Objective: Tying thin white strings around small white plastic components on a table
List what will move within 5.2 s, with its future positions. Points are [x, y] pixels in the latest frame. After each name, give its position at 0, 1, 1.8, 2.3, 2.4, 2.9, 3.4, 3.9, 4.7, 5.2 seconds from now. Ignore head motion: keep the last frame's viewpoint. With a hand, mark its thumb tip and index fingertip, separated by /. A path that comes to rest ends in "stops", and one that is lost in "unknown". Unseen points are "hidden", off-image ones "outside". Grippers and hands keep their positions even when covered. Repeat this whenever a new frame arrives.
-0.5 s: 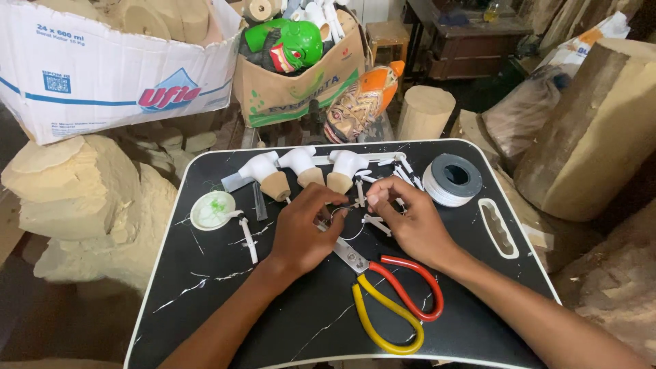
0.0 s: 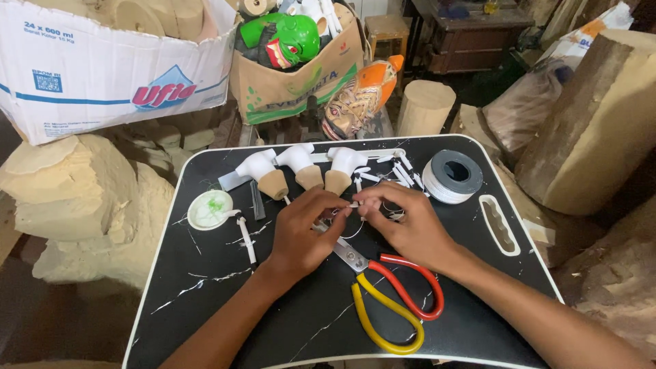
small white jointed plastic piece: [354, 205] [363, 215] [357, 210] [363, 220] [366, 222] [367, 225] [360, 227] [357, 230] [333, 211] [336, 212]
thin white string: [355, 232] [343, 206] [361, 202] [361, 205] [363, 204] [364, 208] [365, 201] [365, 199] [377, 183] [352, 207]
left hand: [348, 208]/[349, 206] [356, 222]/[352, 187] [352, 212]/[356, 199] [354, 214]/[357, 198] [357, 218]/[362, 203] [365, 223]/[365, 207] [362, 219]/[367, 205] [355, 215]/[356, 204] [352, 209]/[350, 201] [351, 209]/[351, 202]
right hand: [362, 210]/[353, 201] [370, 207]/[363, 204] [365, 209]/[360, 201] [369, 211]/[364, 202] [367, 211]/[362, 202] [370, 208]/[366, 201] [373, 201]/[368, 196] [381, 191]/[376, 187] [432, 159]/[437, 144] [355, 212]/[350, 207]

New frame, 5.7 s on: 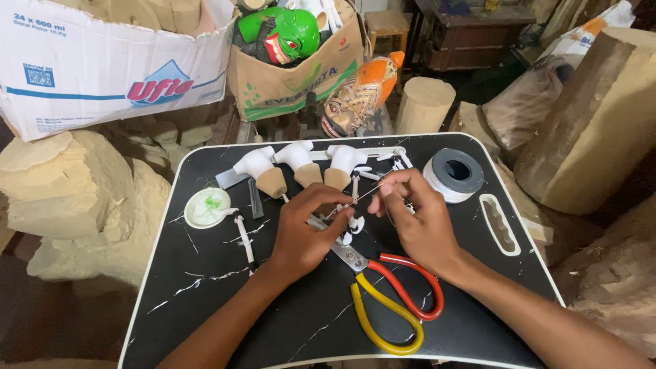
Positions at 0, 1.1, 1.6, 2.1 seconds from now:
small white jointed plastic piece: [352, 222] [340, 212] [341, 209] [336, 220]
thin white string: [367, 194] [374, 210] [355, 206] [358, 208]
right hand: [385, 189]/[377, 186] [361, 213]/[359, 177] [361, 212]/[353, 207] [365, 208]/[361, 209]

